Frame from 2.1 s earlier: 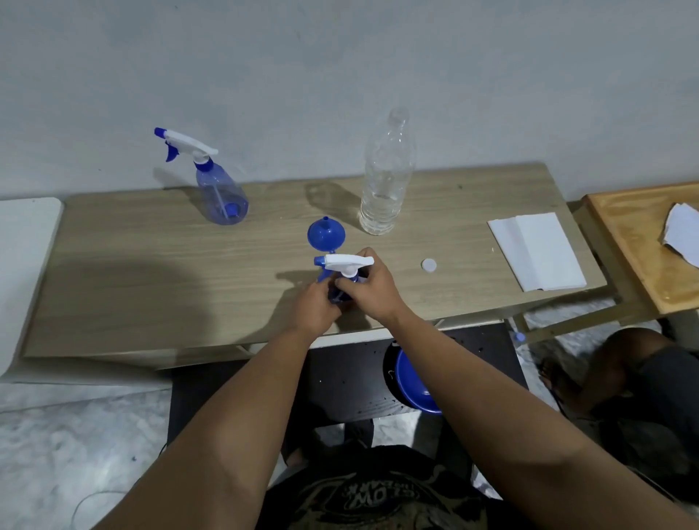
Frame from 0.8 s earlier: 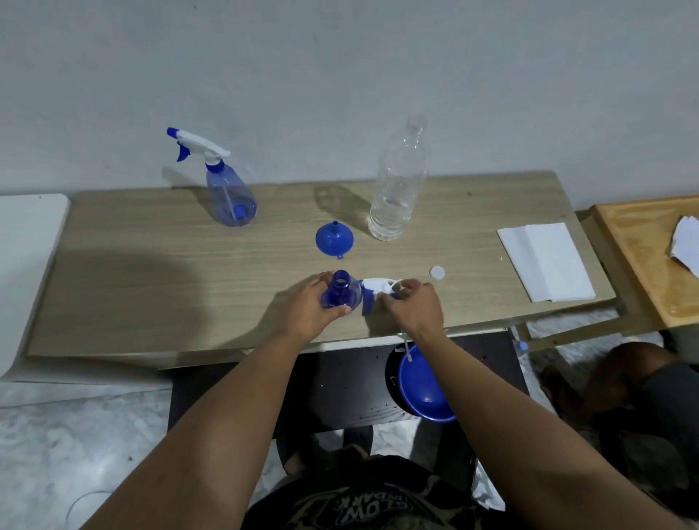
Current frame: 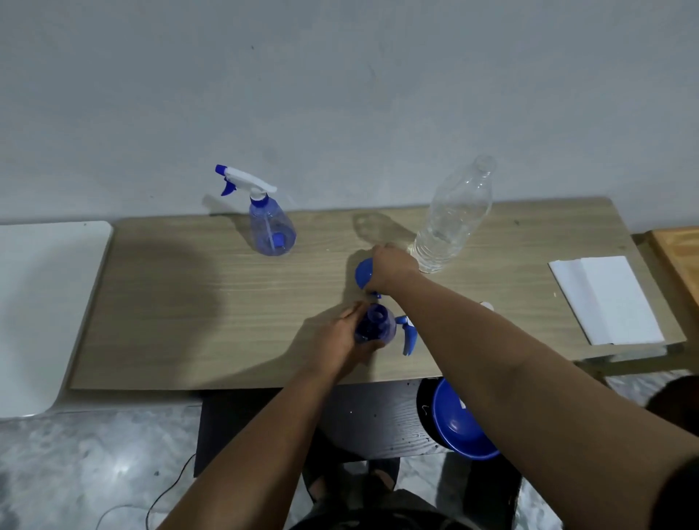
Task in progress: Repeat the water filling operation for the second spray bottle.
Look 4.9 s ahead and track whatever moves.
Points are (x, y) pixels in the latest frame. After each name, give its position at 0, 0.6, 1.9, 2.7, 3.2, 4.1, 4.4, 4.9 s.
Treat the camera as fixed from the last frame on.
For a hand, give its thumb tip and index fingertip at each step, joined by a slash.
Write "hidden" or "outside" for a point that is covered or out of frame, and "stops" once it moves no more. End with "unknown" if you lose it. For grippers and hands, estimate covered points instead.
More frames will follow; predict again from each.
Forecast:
blue translucent spray bottle: (376, 326) (379, 317) (381, 307) (389, 318) stops
blue plastic funnel: (367, 274) (376, 255) (385, 276) stops
large clear plastic water bottle: (453, 217) (453, 217) (452, 216) (513, 202) (480, 317) (493, 347) (493, 341) (492, 338)
left hand: (385, 341)/(374, 306) (386, 338)/(377, 312) (398, 326)/(369, 278) (405, 316)/(359, 253) (407, 318)/(370, 260) (409, 309)/(387, 270) (408, 307)/(385, 266) (409, 307)/(380, 263)
right hand: (374, 293)/(379, 264) (365, 268)/(391, 236) (425, 225)/(461, 202) (494, 183)/(540, 151) (447, 296)/(468, 263) (447, 339)/(461, 299) (447, 333)/(459, 287) (444, 333)/(459, 284)

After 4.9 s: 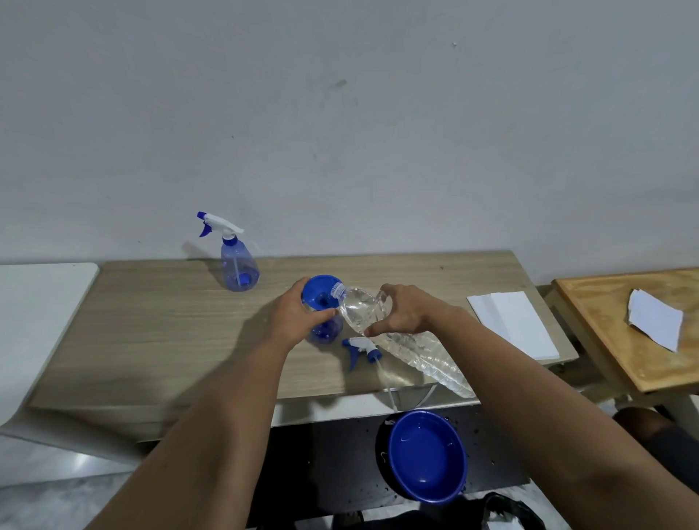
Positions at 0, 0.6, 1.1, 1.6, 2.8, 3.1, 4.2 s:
blue plastic funnel: (322, 293) (322, 293) (323, 292) (321, 292) (321, 292) (309, 299) (328, 294)
large clear plastic water bottle: (404, 339) (404, 338) (403, 328) (408, 265) (384, 248) stops
left hand: (337, 312)/(317, 282) (338, 312)/(319, 282) (338, 312)/(317, 280) (334, 327)/(314, 289) (331, 333)/(318, 325) (306, 333)/(311, 328) (321, 344)/(317, 320)
right hand: (364, 332)/(380, 300) (367, 332)/(383, 298) (369, 320)/(379, 288) (392, 258)/(415, 235) (345, 293)/(350, 273) (320, 320)/(312, 281) (317, 307)/(338, 292)

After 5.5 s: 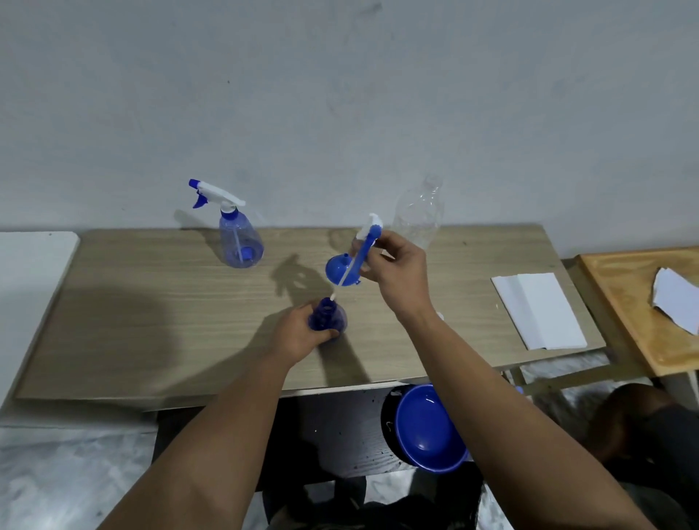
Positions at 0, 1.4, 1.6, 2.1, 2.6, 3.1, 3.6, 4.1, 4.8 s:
blue translucent spray bottle: (328, 318) (324, 329) (324, 329) (323, 329) (327, 328) (324, 329) (326, 330) (327, 334) (358, 411)
white and blue trigger spray head: (370, 231) (328, 300) (328, 299) (327, 301) (329, 304) (329, 304) (330, 301) (320, 275) (304, 347)
left hand: (339, 338)/(330, 318) (327, 332)/(322, 323) (326, 332)/(323, 318) (307, 336)/(314, 324) (324, 337)/(325, 319) (323, 337)/(321, 323) (325, 343)/(321, 320) (346, 355)/(325, 317) (262, 390)/(227, 362)
right hand: (362, 249)/(359, 244) (327, 321)/(333, 304) (327, 321)/(332, 297) (319, 314)/(333, 305) (320, 318)/(328, 298) (321, 316)/(322, 304) (321, 318)/(324, 308) (312, 303)/(299, 297) (303, 378)/(305, 376)

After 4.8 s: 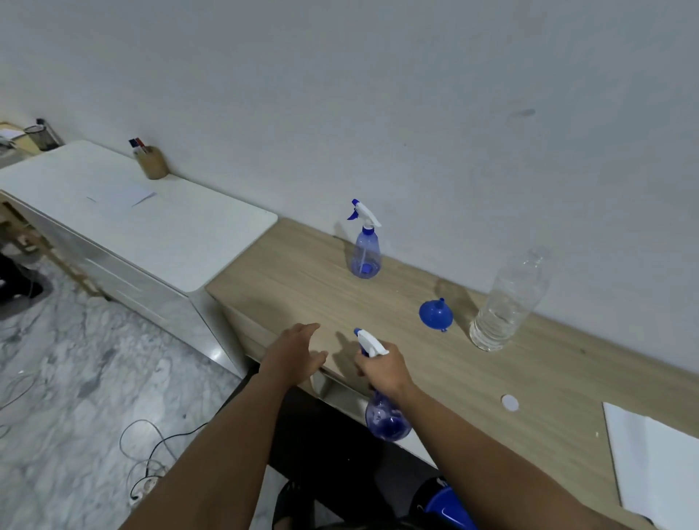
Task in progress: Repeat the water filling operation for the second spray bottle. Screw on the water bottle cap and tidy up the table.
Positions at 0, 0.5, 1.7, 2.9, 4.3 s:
blue translucent spray bottle: (387, 415) (374, 409) (332, 328) (323, 243) (334, 245)
white and blue trigger spray head: (370, 343) (356, 334) (319, 269) (325, 213) (329, 212)
left hand: (327, 353)/(316, 322) (319, 339)/(303, 308) (310, 329)/(306, 295) (314, 248)/(322, 236) (533, 313)/(507, 262)
right hand: (357, 359)/(360, 360) (341, 350)/(353, 356) (316, 285)/(316, 281) (322, 232)/(332, 230) (510, 402)/(508, 396)

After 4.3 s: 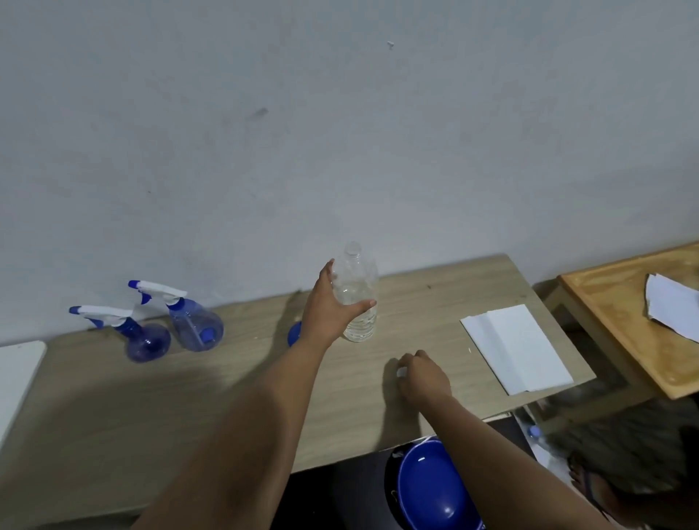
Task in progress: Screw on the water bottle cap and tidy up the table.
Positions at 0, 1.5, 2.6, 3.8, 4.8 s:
blue plastic funnel: (295, 333) (295, 333) (295, 333) (298, 302) (294, 304)
large clear plastic water bottle: (355, 292) (356, 297) (354, 293) (329, 259) (316, 270)
small white bottle cap: (402, 372) (354, 252) (354, 254) (321, 215) (307, 218)
left hand: (378, 304)/(333, 262) (378, 297)/(342, 273) (370, 318)/(327, 270) (301, 308)/(287, 296) (399, 325)/(383, 293)
right hand: (405, 376)/(401, 368) (344, 261)/(345, 246) (334, 290)/(358, 252) (314, 286)/(332, 262) (435, 333)/(462, 314)

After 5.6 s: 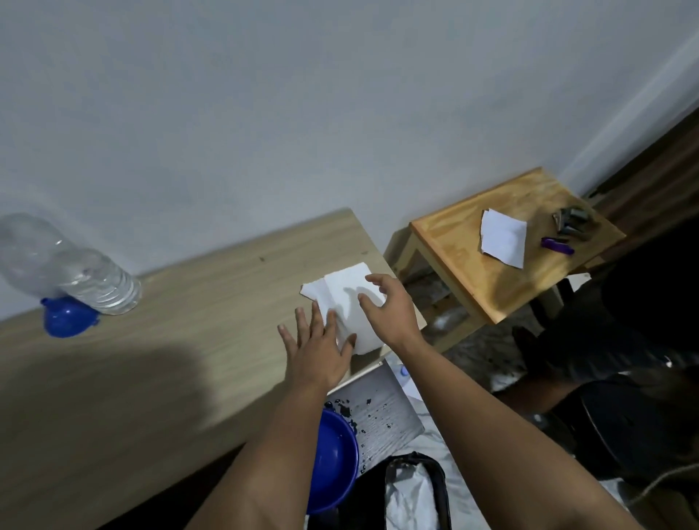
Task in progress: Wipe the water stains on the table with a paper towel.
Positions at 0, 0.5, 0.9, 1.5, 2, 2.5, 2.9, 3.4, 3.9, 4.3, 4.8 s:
white paper towel sheet: (352, 301) (351, 295) (357, 280) (354, 285) (322, 283) (289, 291) (192, 305) outside outside outside outside
left hand: (352, 332)/(329, 308) (332, 299)/(328, 283) (351, 284)/(354, 264) (342, 297)/(352, 272) (297, 308)/(305, 274) (263, 310)/(277, 283) (119, 344)/(147, 297) outside outside outside outside
right hand: (363, 296)/(367, 280) (380, 303)/(382, 291) (386, 297)/(387, 290) (361, 310)/(371, 304) (389, 315)/(384, 318) (338, 319)/(352, 308) (203, 300)/(219, 293) outside outside outside outside

